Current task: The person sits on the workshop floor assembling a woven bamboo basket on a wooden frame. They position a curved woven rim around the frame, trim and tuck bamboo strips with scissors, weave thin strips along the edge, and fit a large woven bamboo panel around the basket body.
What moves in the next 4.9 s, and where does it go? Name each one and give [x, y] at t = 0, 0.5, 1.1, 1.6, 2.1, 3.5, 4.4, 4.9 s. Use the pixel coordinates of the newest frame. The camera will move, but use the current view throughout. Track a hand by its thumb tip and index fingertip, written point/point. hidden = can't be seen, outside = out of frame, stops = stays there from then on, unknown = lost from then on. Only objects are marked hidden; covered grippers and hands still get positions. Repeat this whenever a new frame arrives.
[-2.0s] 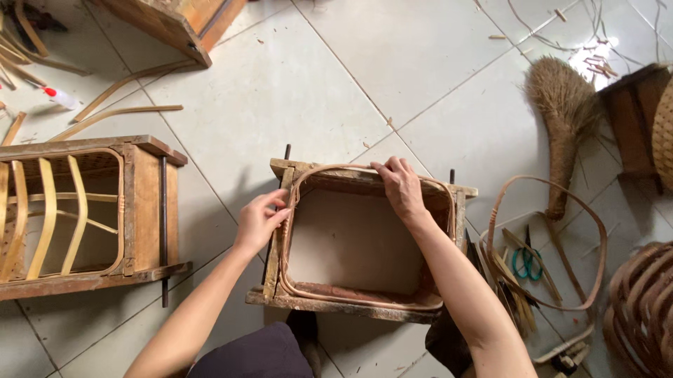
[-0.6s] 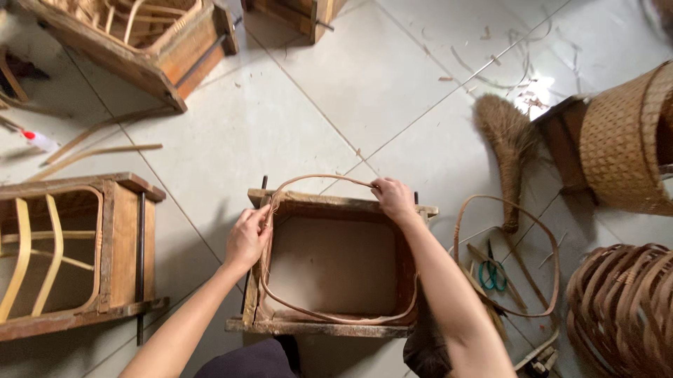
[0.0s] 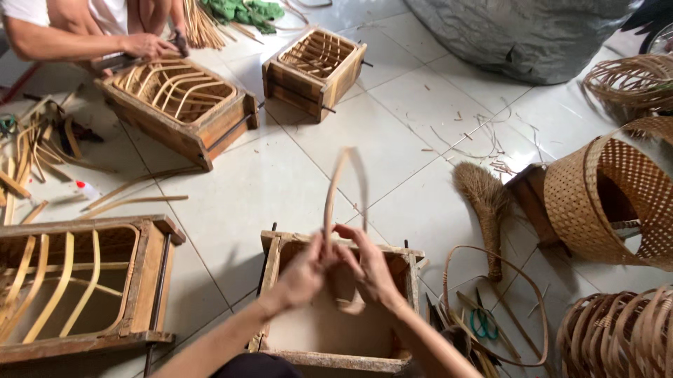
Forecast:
rounded rectangular bamboo rim hoop: [346, 229] [320, 247] [322, 259] [324, 255] [335, 256] [331, 260] [349, 301] [351, 304]
left hand: [334, 258]/[336, 229] [314, 272]/[325, 251] [324, 296]/[328, 275] [328, 284]/[328, 266] [326, 289]/[324, 276] [309, 294]/[308, 281] [293, 366]/[289, 357] [290, 365]/[287, 356]
right hand: [345, 242]/[344, 223] [368, 278]/[348, 250] [347, 294]/[356, 290] [346, 283]/[355, 282] [363, 287]/[365, 287] [365, 297]/[370, 298] outside/[353, 374] outside

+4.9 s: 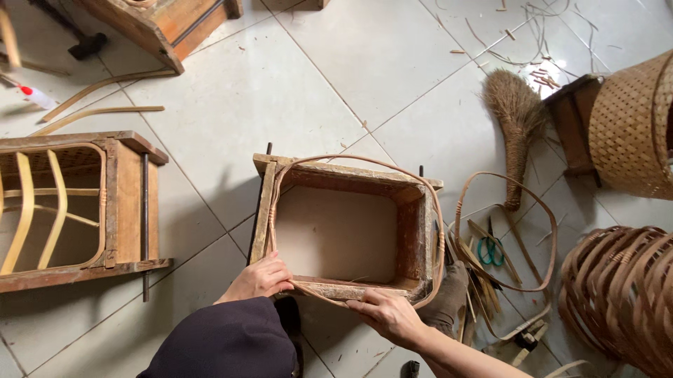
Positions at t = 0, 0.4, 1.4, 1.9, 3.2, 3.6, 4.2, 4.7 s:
rounded rectangular bamboo rim hoop: [356, 231] [353, 216] [350, 222] stops
left hand: [292, 288]/[289, 279] [291, 300]/[284, 274] [294, 303]/[284, 279] [288, 300]/[284, 279] [294, 305]/[281, 283] [287, 303]/[288, 280] [295, 297]/[285, 279] [294, 306]/[286, 279]
right hand: [360, 316]/[350, 303] [360, 292]/[352, 284] [414, 273]/[441, 249] [417, 282]/[433, 251] [413, 298]/[409, 287] [415, 295]/[412, 291] [411, 290]/[418, 294] [363, 184]/[354, 167]

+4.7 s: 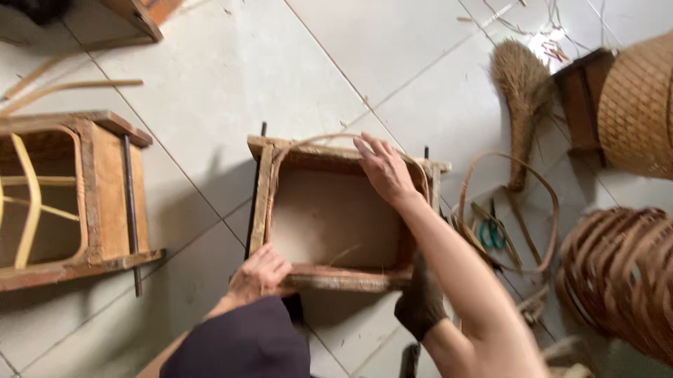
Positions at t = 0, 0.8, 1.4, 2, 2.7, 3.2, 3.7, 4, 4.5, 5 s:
rounded rectangular bamboo rim hoop: [347, 206] [348, 214] [349, 220] [349, 223] [348, 229] [352, 228] [349, 222] [347, 223] [345, 228] [347, 230]
left hand: [295, 293]/[285, 266] [287, 299]/[274, 277] [289, 259]/[271, 247] [286, 174]/[281, 169] [356, 195]/[351, 187] [356, 195]/[351, 185] [360, 189]/[356, 180] [359, 186]/[355, 177] [350, 189]/[346, 181] [351, 190]/[351, 171]
right hand: [365, 166]/[356, 148] [357, 152]/[349, 147] [352, 174]/[347, 168] [356, 188]/[346, 178] [435, 199]/[435, 168] [432, 204]/[437, 171] [529, 346]/[520, 311] [430, 303]/[427, 270] [426, 288]/[423, 286] [414, 297]/[411, 289]

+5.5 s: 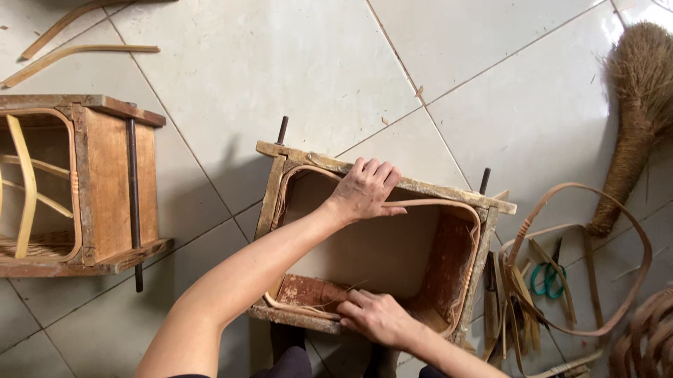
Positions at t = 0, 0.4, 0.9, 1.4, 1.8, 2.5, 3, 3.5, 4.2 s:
rounded rectangular bamboo rim hoop: [371, 252] [370, 254] [365, 258] [360, 261] [362, 261] [359, 260] [354, 261] [356, 260] [363, 261]
left hand: [406, 213]/[389, 172] [403, 214]/[385, 178] [399, 212]/[381, 184] [395, 210]/[377, 183] [394, 216]/[379, 186] [367, 346]/[361, 324] [372, 340]/[362, 328] [370, 347]/[361, 333] [416, 334]/[414, 304]
right hand: [345, 324]/[347, 313] [339, 325]/[346, 319] [337, 324]/[346, 318] [320, 333]/[336, 315] [322, 343]/[344, 323] [449, 342]/[452, 342] [440, 347]/[455, 338] [442, 361]/[452, 348] [502, 339]/[504, 318]

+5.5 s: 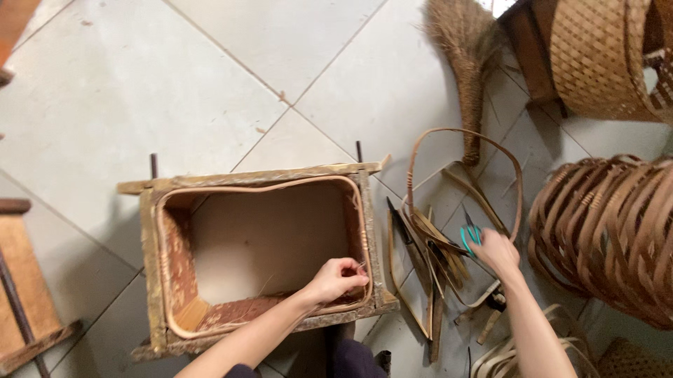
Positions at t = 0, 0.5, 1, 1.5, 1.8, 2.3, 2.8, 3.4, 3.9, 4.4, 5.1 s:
teal-handled scissors: [470, 232] [400, 302] [388, 284] [398, 295] [399, 322] [395, 333] [375, 319] [405, 249] [388, 202] [394, 198] [384, 184]
bunch of thin bamboo trimmings: [362, 268] [363, 252] [364, 254] [347, 249] [346, 251] [341, 249] [343, 249] [345, 191] [345, 191] [344, 198] [333, 196]
left hand: [366, 280]/[363, 278] [360, 262]/[359, 259] [363, 264]/[361, 262] [353, 262]/[351, 261] [348, 262]/[347, 262] [343, 261]/[342, 260] [340, 261]/[338, 259] [366, 192]/[361, 196] [355, 199]/[349, 205] [351, 204]/[348, 205] [347, 191]/[349, 193]
right hand: [464, 239]/[477, 237] [395, 287]/[389, 314] [384, 266]/[381, 294] [383, 286]/[394, 302] [395, 300]/[389, 337] [380, 332]/[402, 317] [370, 328]/[385, 308] [390, 254]/[410, 255] [399, 216]/[399, 207] [390, 202]/[412, 194] [368, 197]/[397, 187]

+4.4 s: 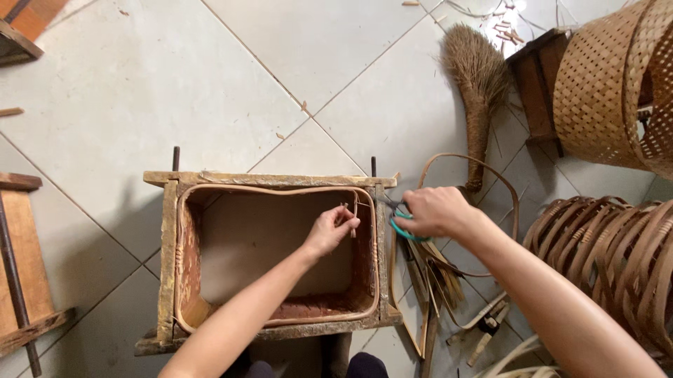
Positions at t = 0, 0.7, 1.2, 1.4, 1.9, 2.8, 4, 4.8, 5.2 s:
teal-handled scissors: [402, 218] [393, 204] [374, 194] [379, 198] [405, 211] [365, 231] [224, 188] stops
bunch of thin bamboo trimmings: [351, 213] [341, 210] [343, 209] [346, 209] [353, 201] hidden [187, 227] [191, 226] [193, 226]
left hand: [358, 220]/[354, 220] [355, 207]/[357, 209] [356, 211]/[357, 213] [358, 215]/[358, 218] [359, 209]/[358, 211] [251, 196]/[253, 187] [184, 231]/[182, 229] stops
right hand: [398, 222]/[419, 217] [379, 215]/[403, 208] [358, 206]/[395, 196] [362, 214]/[392, 203] [401, 223]/[422, 207] [359, 238]/[366, 227] [203, 195]/[215, 188] [202, 193]/[212, 187] [207, 193]/[219, 189]

